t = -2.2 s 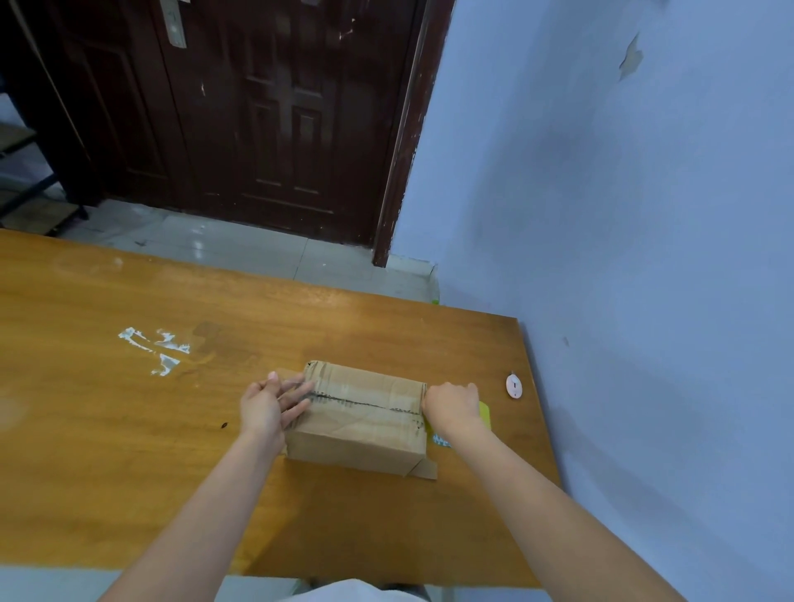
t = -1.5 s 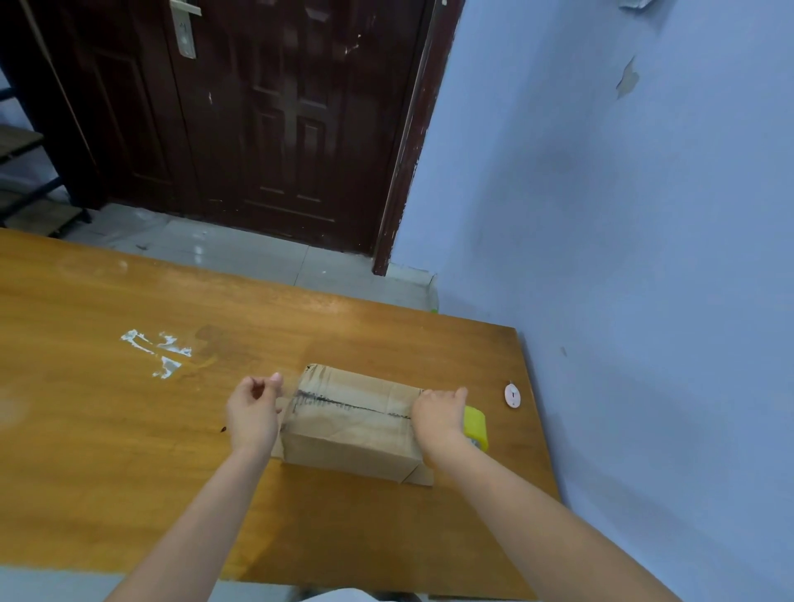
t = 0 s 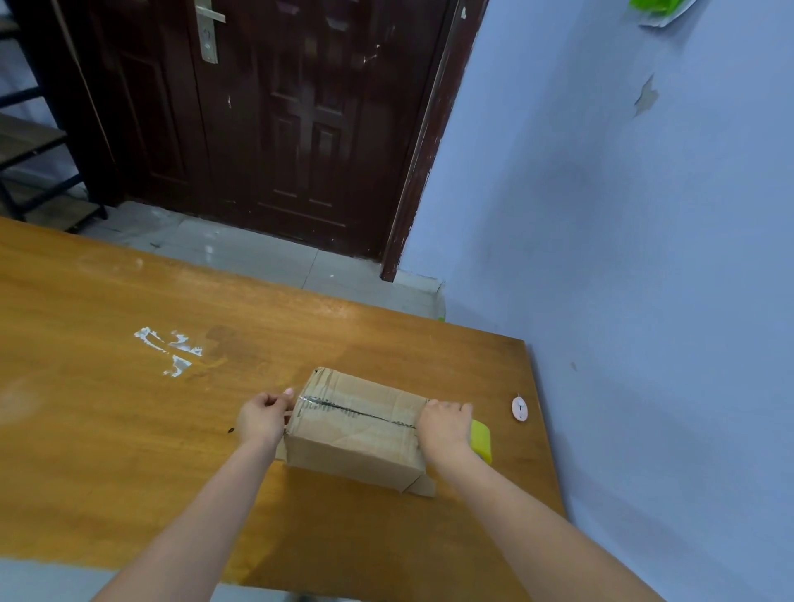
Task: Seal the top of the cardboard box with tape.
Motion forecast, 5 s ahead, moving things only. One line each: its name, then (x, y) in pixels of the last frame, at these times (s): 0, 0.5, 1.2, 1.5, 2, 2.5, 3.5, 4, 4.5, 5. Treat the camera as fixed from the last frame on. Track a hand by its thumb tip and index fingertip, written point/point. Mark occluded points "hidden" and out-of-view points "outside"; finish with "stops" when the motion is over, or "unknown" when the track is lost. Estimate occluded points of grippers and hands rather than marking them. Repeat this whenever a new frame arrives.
brown cardboard box: (359, 426) (361, 428) (334, 417) (319, 413) (325, 405) (328, 405) (327, 418) (331, 407) (342, 407) (337, 403)
yellow roll of packing tape: (475, 442) (475, 442) (475, 442) (408, 453) (394, 457) (394, 458) (400, 475) (395, 471) (394, 474) (388, 467)
left hand: (291, 390)/(293, 406) (302, 399)/(292, 412) (262, 354)/(256, 351) (326, 370)/(297, 341) (333, 366)/(293, 330) (319, 367)/(277, 346) (318, 395)/(289, 371) (322, 386)/(313, 388) (373, 437)/(351, 415) (371, 426)/(355, 394)
right hand: (439, 414)/(441, 406) (439, 413)/(440, 407) (413, 413)/(411, 434) (395, 408)/(397, 425) (393, 432)/(404, 461) (391, 433)/(408, 457) (393, 454)/(401, 479) (385, 449)/(402, 474) (385, 448)/(384, 468) (382, 447)/(383, 459)

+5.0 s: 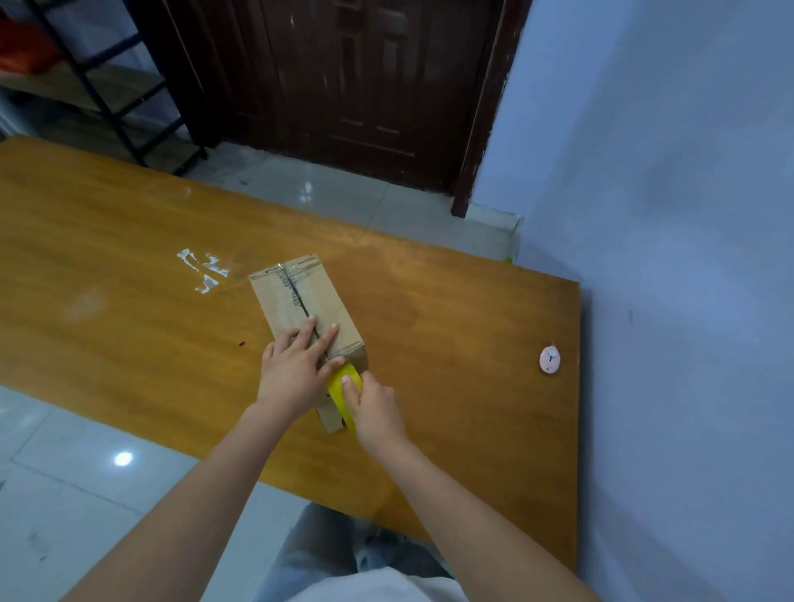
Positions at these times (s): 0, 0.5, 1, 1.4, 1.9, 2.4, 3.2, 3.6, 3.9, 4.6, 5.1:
yellow roll of packing tape: (346, 395) (355, 416) (364, 429) (372, 443) (369, 450) (369, 445) (373, 441) (374, 440) (375, 445) (371, 454) (370, 458)
small pink oval cutter: (550, 360) (550, 360) (550, 360) (550, 360) (550, 360) (550, 360) (544, 358) (542, 357) (522, 353) (394, 388) (368, 392)
left hand: (342, 354)/(335, 320) (340, 353)/(333, 319) (339, 350)/(332, 319) (329, 375)/(337, 357) (382, 405)/(339, 341) (380, 420)/(338, 346) (381, 421)/(338, 338) stops
right hand: (346, 374)/(355, 387) (341, 390)/(353, 418) (354, 409)/(385, 430) (362, 407)/(388, 436) (376, 408)/(369, 430) (381, 402)/(366, 422) (544, 341)/(578, 344) (548, 351)/(560, 355) (518, 353)/(520, 361) (382, 398)/(386, 378) (353, 399)/(368, 378)

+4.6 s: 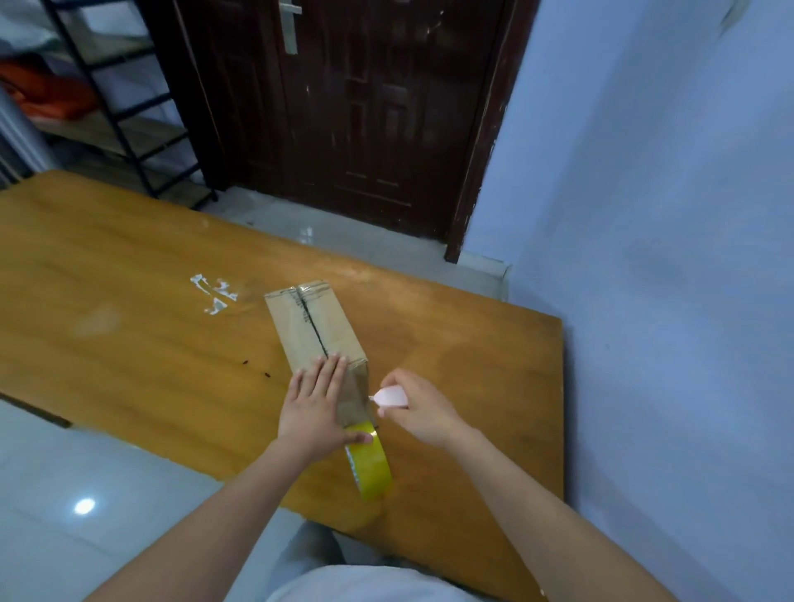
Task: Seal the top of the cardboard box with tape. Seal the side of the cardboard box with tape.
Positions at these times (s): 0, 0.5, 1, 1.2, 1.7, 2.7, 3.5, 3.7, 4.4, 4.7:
brown cardboard box: (319, 348) (314, 349) (315, 348) (316, 347) (316, 346) (317, 346) (314, 346) (315, 346) (304, 350) (300, 355)
yellow roll of packing tape: (367, 460) (366, 464) (366, 463) (367, 461) (366, 459) (366, 460) (366, 463) (366, 462) (401, 437) (415, 416)
small pink oval cutter: (391, 397) (367, 400) (361, 397) (364, 394) (431, 401) (471, 437) stops
left hand: (380, 431)/(340, 350) (377, 431)/(339, 351) (376, 430)/(337, 351) (376, 430)/(337, 350) (378, 430)/(337, 350) (352, 386)/(342, 358) (338, 382)/(341, 360) (336, 389)/(341, 362) (374, 352)/(355, 334) (378, 330)/(359, 326)
right hand: (379, 408)/(383, 390) (352, 408)/(366, 391) (349, 403)/(363, 388) (352, 397)/(367, 385) (421, 402)/(438, 396) (348, 419)/(351, 418) (358, 421)/(360, 420) (361, 421)/(362, 419) (400, 403)/(404, 402) (414, 380)/(420, 381)

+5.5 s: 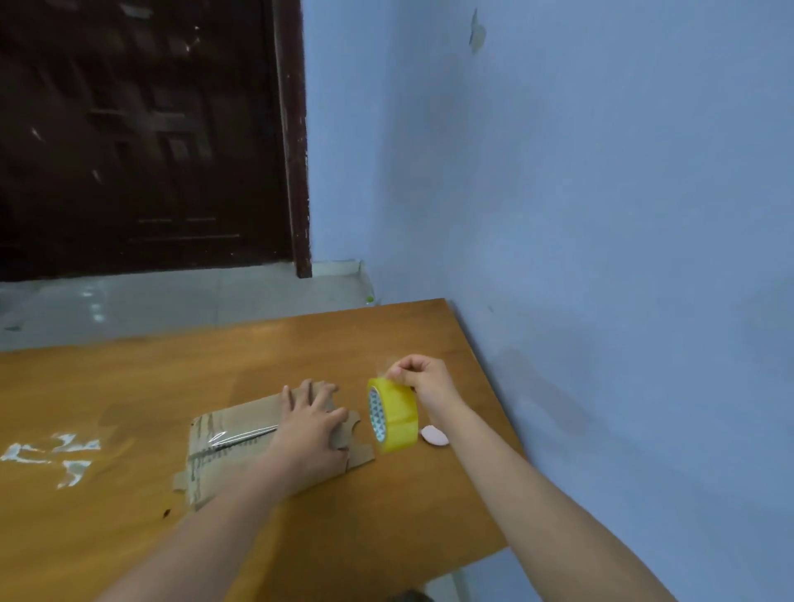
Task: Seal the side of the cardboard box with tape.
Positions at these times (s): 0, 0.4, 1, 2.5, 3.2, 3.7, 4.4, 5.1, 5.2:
brown cardboard box: (267, 449) (284, 449) stops
yellow roll of packing tape: (393, 413) (398, 430) (354, 452) (393, 435) (383, 469) (373, 475) (381, 484) (375, 492) (370, 489)
left hand: (348, 454)/(345, 423) (369, 368)/(379, 357) (350, 362)/(339, 375) (337, 313)/(330, 329) (345, 359)/(331, 368) (338, 367)/(335, 376) (337, 356)/(337, 366) stops
right hand: (387, 376)/(392, 377) (387, 379)/(388, 383) (344, 386)/(344, 392) (383, 417)/(382, 421) (373, 457)/(369, 457) (363, 454)/(353, 464) (371, 452)/(362, 466) (358, 467)/(358, 483) (353, 478)/(361, 504)

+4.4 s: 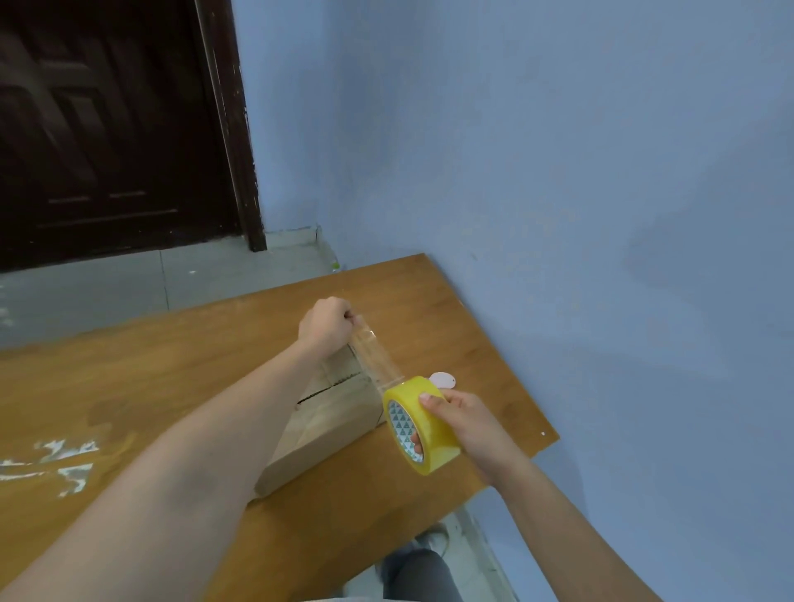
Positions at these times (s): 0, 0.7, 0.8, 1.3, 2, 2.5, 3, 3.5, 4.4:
yellow roll of packing tape: (421, 426) (417, 433) (412, 432) (409, 430) (409, 435) (407, 437) stops
left hand: (348, 317)/(349, 326) (344, 316)/(346, 327) (342, 317)/(344, 329) (339, 313)/(347, 322) (341, 320)/(344, 330) (342, 322)/(343, 334) (341, 323)/(342, 337) (347, 331)/(340, 344) (337, 347)/(328, 356)
right hand: (418, 395)/(407, 411) (407, 411)/(407, 426) (404, 422)/(417, 444) (409, 412)/(400, 421) (409, 413)/(396, 423) (405, 415)/(394, 423) stops

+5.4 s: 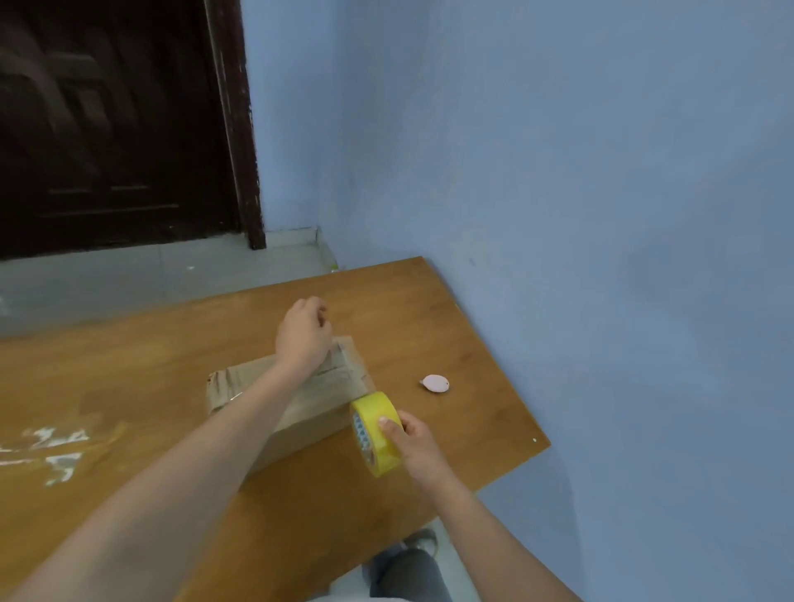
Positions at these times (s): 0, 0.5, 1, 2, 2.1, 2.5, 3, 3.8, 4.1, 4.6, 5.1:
brown cardboard box: (289, 400) (268, 389) (269, 386) (274, 389) (273, 389) (272, 388) (271, 389) (274, 394) (274, 394) (275, 393) (278, 387)
yellow roll of packing tape: (377, 433) (361, 425) (361, 424) (362, 450) (360, 450) (361, 450) (361, 450) (365, 459) stops
left hand: (320, 318)/(324, 306) (333, 376)/(332, 365) (334, 372)/(328, 352) (336, 372)/(333, 338) (338, 367)/(332, 337) (332, 377)/(329, 366) (337, 371)/(335, 353) (333, 395)/(339, 390) (356, 446)/(335, 387) (377, 435)/(341, 369) (370, 442)/(336, 374)
right hand: (377, 421)/(371, 427) (357, 416)/(351, 420) (356, 416)/(348, 419) (354, 429)/(350, 445) (351, 428)/(347, 446) (360, 449)/(361, 463) (356, 434)/(368, 460) (363, 429)/(359, 442) (365, 431)/(359, 451) (370, 432)/(358, 447) (424, 390)/(431, 385)

